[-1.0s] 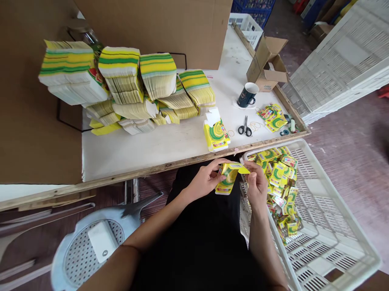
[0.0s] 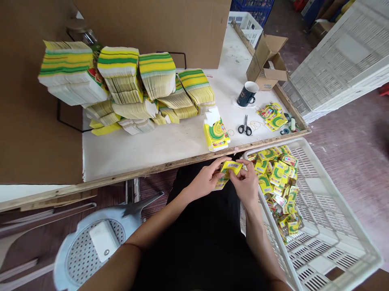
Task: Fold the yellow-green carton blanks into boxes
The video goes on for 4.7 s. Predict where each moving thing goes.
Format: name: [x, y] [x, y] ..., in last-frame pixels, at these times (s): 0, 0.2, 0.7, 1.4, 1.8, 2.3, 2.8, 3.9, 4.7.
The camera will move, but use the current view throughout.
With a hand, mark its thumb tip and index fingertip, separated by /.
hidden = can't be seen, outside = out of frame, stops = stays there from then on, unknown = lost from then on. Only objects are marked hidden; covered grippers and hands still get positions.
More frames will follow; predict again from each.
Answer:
yellow-green carton: [227, 174] [225, 177] [272, 153] hidden hidden hidden hidden hidden hidden
yellow-green carton: [217, 132] [217, 132] [217, 132] [239, 149] [224, 166] [227, 173] [219, 179] [230, 174] [227, 183]
left hand: [226, 174]/[232, 159] [227, 175]/[229, 160] [230, 161]/[231, 143] [227, 181]/[231, 165] [222, 182]/[237, 165] [228, 178]/[236, 162] [226, 175]/[233, 174] [226, 175]/[227, 153] [230, 186]/[233, 164]
right hand: [230, 170]/[236, 163] [231, 170]/[233, 162] [265, 167]/[262, 163] [238, 164]/[239, 161] [231, 172]/[232, 172] [231, 172]/[237, 165] [223, 176]/[226, 177] [236, 173]/[241, 159] [241, 171]/[241, 163]

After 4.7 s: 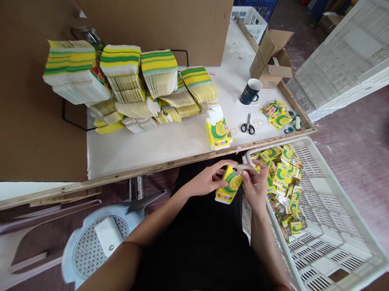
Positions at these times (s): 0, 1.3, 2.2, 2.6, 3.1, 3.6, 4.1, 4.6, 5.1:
yellow-green carton: [230, 183] [258, 161] hidden hidden hidden hidden hidden hidden hidden
yellow-green carton: [219, 130] [219, 130] [221, 131] [236, 151] [224, 167] [218, 166] [214, 175] [215, 179] [221, 161]
left hand: [232, 185]/[235, 163] [234, 165]/[236, 149] [214, 147]/[220, 140] [224, 175]/[235, 170] [223, 176]/[235, 164] [226, 167]/[231, 165] [229, 177]/[224, 177] [234, 182]/[226, 180] [229, 170]/[227, 162]
right hand: [244, 170]/[244, 162] [266, 166]/[276, 165] [236, 159]/[228, 159] [248, 160]/[237, 159] [230, 174]/[234, 165] [226, 172]/[222, 171] [221, 175]/[215, 167] [225, 173]/[223, 168] [221, 175]/[219, 177]

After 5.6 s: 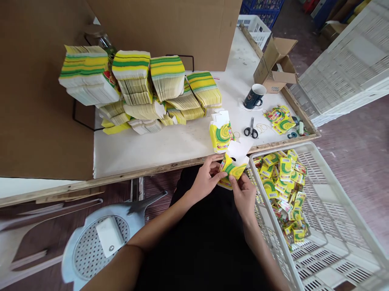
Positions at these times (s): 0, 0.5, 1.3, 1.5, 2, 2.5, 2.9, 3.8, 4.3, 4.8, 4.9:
yellow-green carton: [233, 166] [232, 184] [231, 184] [231, 184] [232, 182] [297, 162] hidden hidden hidden hidden hidden
yellow-green carton: [222, 133] [222, 133] [222, 133] [222, 133] [222, 133] [224, 133] [242, 156] [231, 170] [233, 175] [235, 183] [234, 186]
left hand: [230, 174]/[224, 158] [231, 188]/[233, 169] [233, 185]/[238, 170] [234, 185]/[237, 168] [235, 183]/[236, 165] [232, 157]/[233, 142] [232, 175]/[241, 171] [230, 168]/[232, 169] [233, 178]/[230, 159] [236, 187]/[235, 162] [236, 185]/[237, 166]
right hand: [230, 176]/[231, 172] [243, 177]/[240, 175] [236, 178]/[238, 170] [236, 177]/[240, 170] [237, 176]/[240, 168] [290, 174]/[283, 175] [255, 167]/[247, 166] [235, 175]/[235, 176] [238, 178]/[242, 164] [247, 175]/[247, 167] [251, 176]/[245, 170]

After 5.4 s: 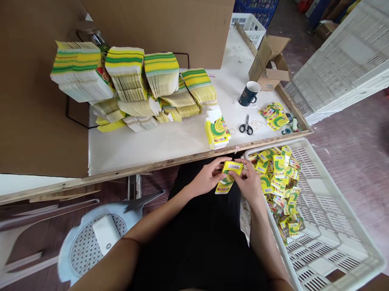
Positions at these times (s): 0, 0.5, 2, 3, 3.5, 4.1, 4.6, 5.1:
yellow-green carton: [228, 176] [238, 171] hidden hidden hidden hidden hidden hidden
yellow-green carton: [218, 130] [218, 130] [224, 164] [214, 168] [213, 170] [219, 160] [225, 166] [226, 173]
left hand: [231, 175]/[233, 161] [233, 166]/[236, 153] [223, 165]/[232, 156] [215, 160]/[224, 163] [215, 160]/[221, 166] [219, 158]/[219, 154] [223, 169]/[223, 151] [226, 177]/[227, 156]
right hand: [230, 171]/[234, 161] [252, 166]/[253, 161] [227, 170]/[228, 166] [219, 167]/[223, 159] [217, 169]/[223, 166] [223, 167]/[224, 178] [230, 168]/[233, 156] [236, 166]/[237, 158]

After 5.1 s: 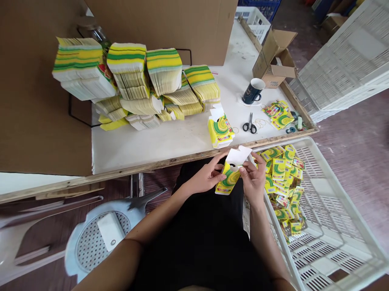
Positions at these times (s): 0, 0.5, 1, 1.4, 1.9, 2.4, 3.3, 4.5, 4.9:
yellow-green carton: [221, 129] [221, 129] [221, 129] [221, 126] [238, 152] [226, 160] [229, 168] [231, 176] [230, 174]
left hand: [230, 177]/[231, 156] [230, 174]/[235, 160] [237, 168]/[239, 155] [225, 145]/[229, 138] [228, 167]/[231, 148] [226, 168]/[235, 160] [229, 171]/[230, 154] [233, 177]/[237, 159] [233, 176]/[236, 159]
right hand: [240, 166]/[241, 158] [231, 170]/[236, 162] [245, 167]/[250, 161] [255, 165]/[251, 163] [241, 163]/[246, 161] [232, 167]/[234, 162] [236, 170]/[242, 156] [234, 172]/[240, 163] [234, 171]/[239, 162]

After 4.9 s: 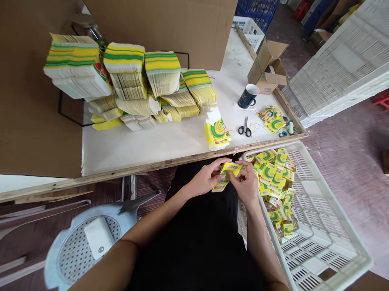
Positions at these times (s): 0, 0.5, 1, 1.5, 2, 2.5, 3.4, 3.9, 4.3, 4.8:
yellow-green carton: [226, 175] [244, 166] hidden hidden hidden hidden hidden hidden hidden hidden
yellow-green carton: [218, 131] [218, 131] [227, 143] [230, 164] [226, 165] [227, 163] [230, 182] [229, 177] [234, 181] hidden
left hand: [229, 177]/[233, 161] [235, 167]/[236, 148] [225, 162]/[232, 156] [224, 169]/[235, 157] [225, 176]/[232, 166] [228, 170]/[220, 151] [231, 180]/[233, 162] [232, 177]/[235, 162] [238, 181]/[239, 164] [222, 147]/[225, 137]
right hand: [230, 172]/[235, 164] [258, 167]/[261, 165] [245, 163]/[240, 164] [233, 170]/[237, 166] [230, 170]/[232, 166] [231, 169]/[234, 168] [245, 172]/[242, 166] [233, 173]/[240, 164] [243, 170]/[244, 166] [251, 171]/[252, 169]

